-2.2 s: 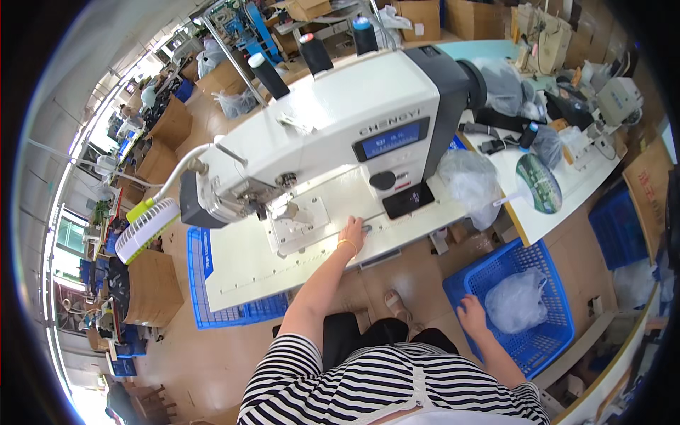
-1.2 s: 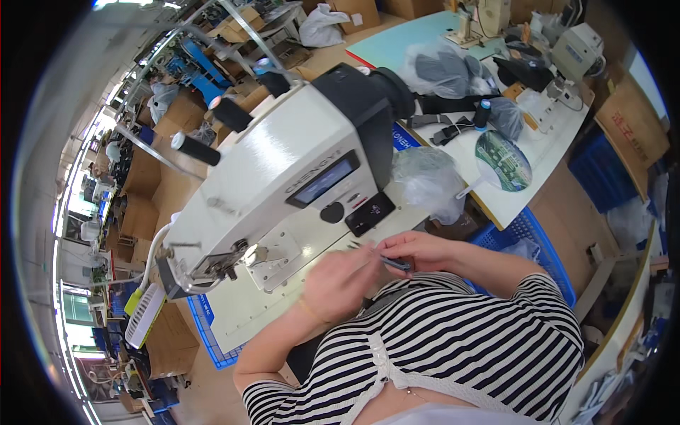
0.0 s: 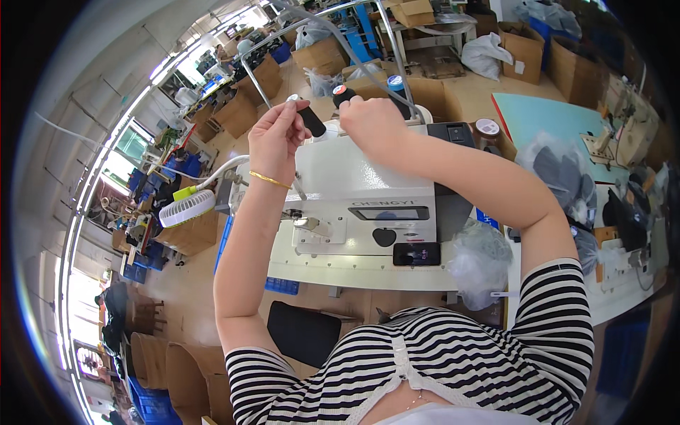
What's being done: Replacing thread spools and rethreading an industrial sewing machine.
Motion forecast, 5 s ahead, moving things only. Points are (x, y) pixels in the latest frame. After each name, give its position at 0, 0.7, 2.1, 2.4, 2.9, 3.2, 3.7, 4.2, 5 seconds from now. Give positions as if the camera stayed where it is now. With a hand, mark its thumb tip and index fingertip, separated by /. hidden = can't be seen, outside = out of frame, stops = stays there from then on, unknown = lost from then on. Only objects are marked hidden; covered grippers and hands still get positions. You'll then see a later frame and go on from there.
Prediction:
metal thread snips: hidden (346, 135) hidden (525, 51) hidden hidden hidden (523, 108) (419, 39)
large black thread spool with blue core: (398, 96) (398, 96) (408, 49) (508, 23) (573, 80) (557, 89) (535, 95) (505, 83) (389, 35)
black thread spool with red top label: (344, 98) (344, 98) (350, 106) (348, 105) (361, 64) (397, 67) (396, 74) (402, 98) (398, 95)
left hand: (290, 103)/(304, 102) (279, 153)/(300, 156) (363, 107)/(351, 106) (361, 100)/(343, 103) (347, 38)/(343, 54) (396, 49)/(385, 53) (401, 69)/(384, 56) (408, 110)/(397, 94) (335, 59)/(344, 67)
right hand: (356, 126)/(360, 119) (353, 147)/(364, 132) (404, 39)/(411, 39) (522, 8)/(522, 21) (583, 62)/(577, 66) (565, 64)/(558, 72) (537, 68)/(532, 78) (509, 62)/(508, 76) (386, 13)/(388, 24)

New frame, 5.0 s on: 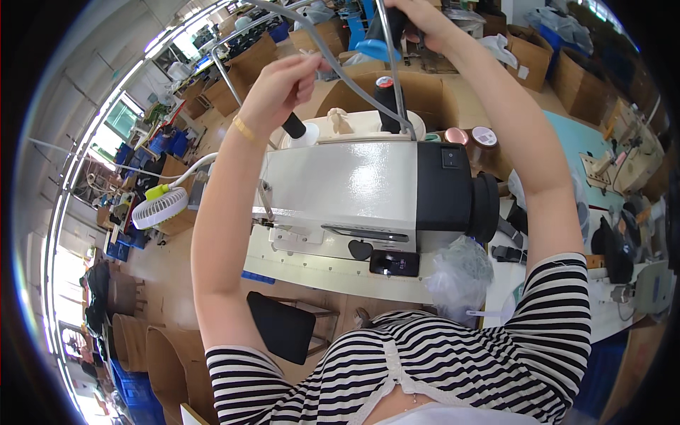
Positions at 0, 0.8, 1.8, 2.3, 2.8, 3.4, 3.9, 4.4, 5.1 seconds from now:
metal thread snips: (421, 38) hidden (361, 273) (352, 273) stops
large black thread spool with blue core: (385, 32) (329, 117) stops
black thread strand: hidden (300, 177) (279, 206) (300, 200) (318, 146) (341, 133) (329, 118) (363, 153) (348, 115)
left hand: (316, 57)/(326, 67) (291, 189)/(298, 194) (269, 204)/(274, 204) (293, 228)/(299, 225) (294, 55)/(294, 54) (289, 66)/(289, 68) (316, 105)/(321, 99) (345, 143)/(360, 129) (328, 103)/(327, 110)
right hand: (385, 4)/(386, 17) (350, 120)/(351, 105) (363, 280)/(365, 274) (312, 163)/(295, 170) (335, 181)/(318, 192) (352, 139)/(330, 147) (335, 122)/(309, 135) (370, 172)/(360, 189) (373, 125)/(377, 129)

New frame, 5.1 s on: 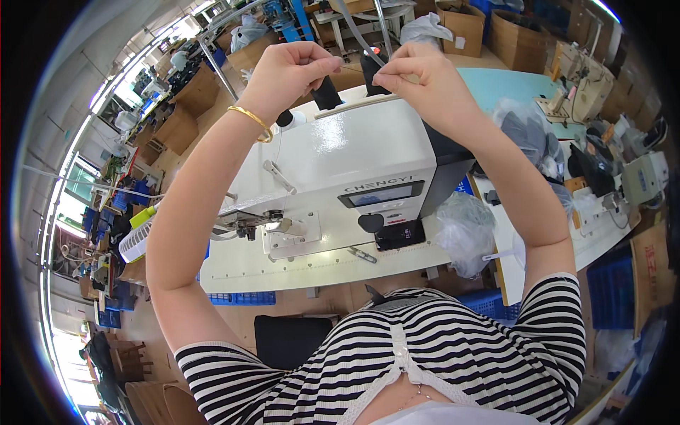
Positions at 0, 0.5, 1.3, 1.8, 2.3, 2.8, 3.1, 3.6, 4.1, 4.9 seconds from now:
black thread strand: (358, 72) (320, 54) (309, 62) (305, 66) (316, 66) (313, 57) (308, 66) (307, 68) (306, 64) (313, 60)
left hand: (339, 64)/(335, 72) (319, 43)/(323, 45) (300, 53)/(303, 62) (302, 69)/(302, 74) (301, 72)/(299, 77) (306, 60)/(310, 61) (306, 63)/(301, 69) (298, 53)/(301, 68) (305, 69)/(300, 72) (311, 73)/(310, 76)
right hand: (384, 76)/(384, 82) (328, 51)/(323, 52) (320, 74)/(321, 68) (310, 64)/(311, 64) (325, 55)/(327, 63) (320, 85)/(322, 81) (317, 88)/(318, 84) (311, 75)/(309, 77) (308, 62)/(307, 61) (316, 48)/(313, 54)

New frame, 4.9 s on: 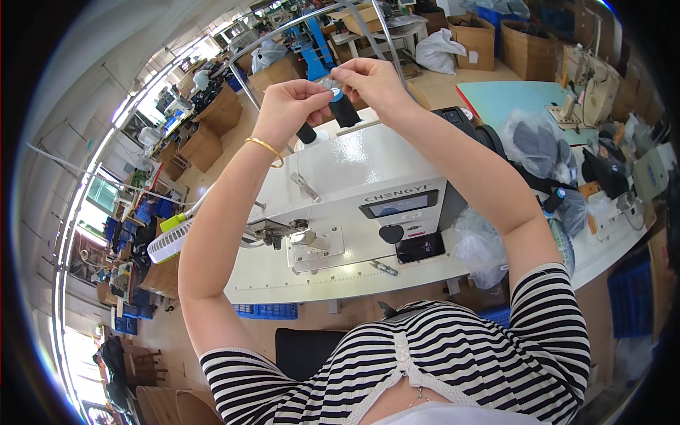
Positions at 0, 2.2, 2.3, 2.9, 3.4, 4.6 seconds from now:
left hand: (330, 95)/(330, 97) (326, 94)/(329, 101) (326, 95)/(330, 101) (322, 86)/(326, 93) (324, 86)/(330, 90) (327, 79)/(337, 86)
right hand: (334, 72)/(331, 77) (322, 77)/(324, 77) (322, 77)/(323, 77) (338, 97)/(339, 91) (338, 90)/(336, 85) (339, 84)/(340, 79)

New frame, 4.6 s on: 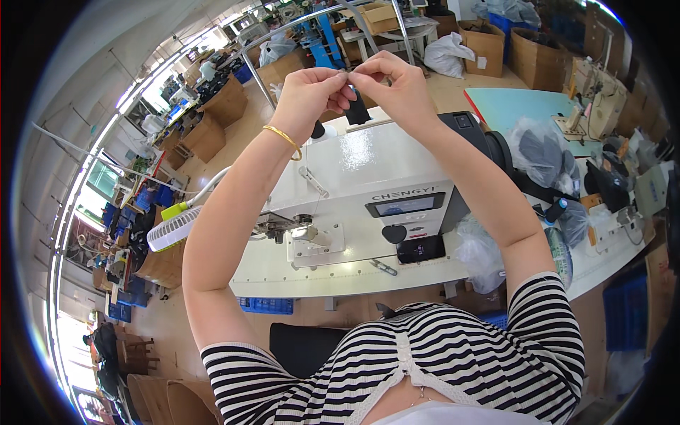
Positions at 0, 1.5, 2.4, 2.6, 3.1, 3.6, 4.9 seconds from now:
black thread strand: (348, 75) (347, 73) (321, 187) (326, 194) (333, 227) (325, 190) (323, 193)
left hand: (343, 73)/(352, 81) (312, 52)/(304, 53) (294, 172)/(302, 167) (294, 168)/(301, 169) (297, 169)/(301, 167) (298, 173)/(287, 175) (292, 174)/(285, 178)
right hand: (356, 80)/(356, 75) (378, 92)/(372, 100) (329, 209)/(317, 195) (333, 207)/(322, 199) (345, 265)/(335, 257) (331, 231)/(334, 205) (325, 231)/(327, 204)

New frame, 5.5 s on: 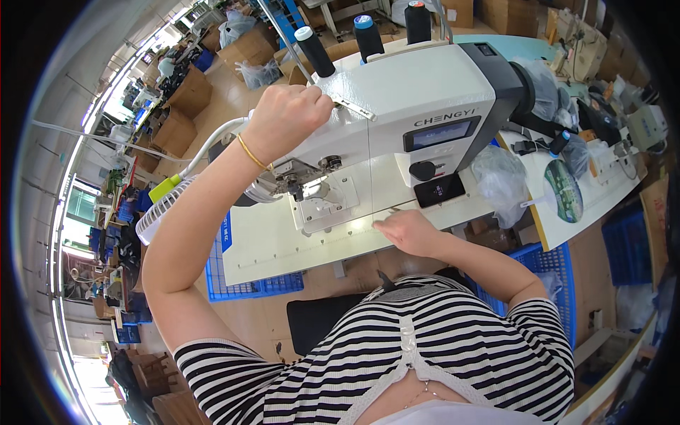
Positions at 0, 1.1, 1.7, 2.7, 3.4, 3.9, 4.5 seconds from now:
metal thread snips: (394, 211) (398, 205) (380, 169) (369, 200) (397, 222) stops
black thread strand: (371, 170) (372, 155) (370, 183) (356, 216) hidden hidden hidden
left hand: (315, 109)/(310, 113) (374, 181)/(380, 179) (364, 194)/(373, 195) (350, 221)/(355, 222) (437, 254)/(449, 246) (425, 247)/(428, 241) (445, 237)/(443, 232)
right hand: (386, 233)/(378, 226) (403, 211)/(406, 210) (375, 176)/(388, 182) (361, 204)/(376, 205) (430, 243)/(423, 248) (505, 234)/(508, 228) (559, 135)/(568, 129)

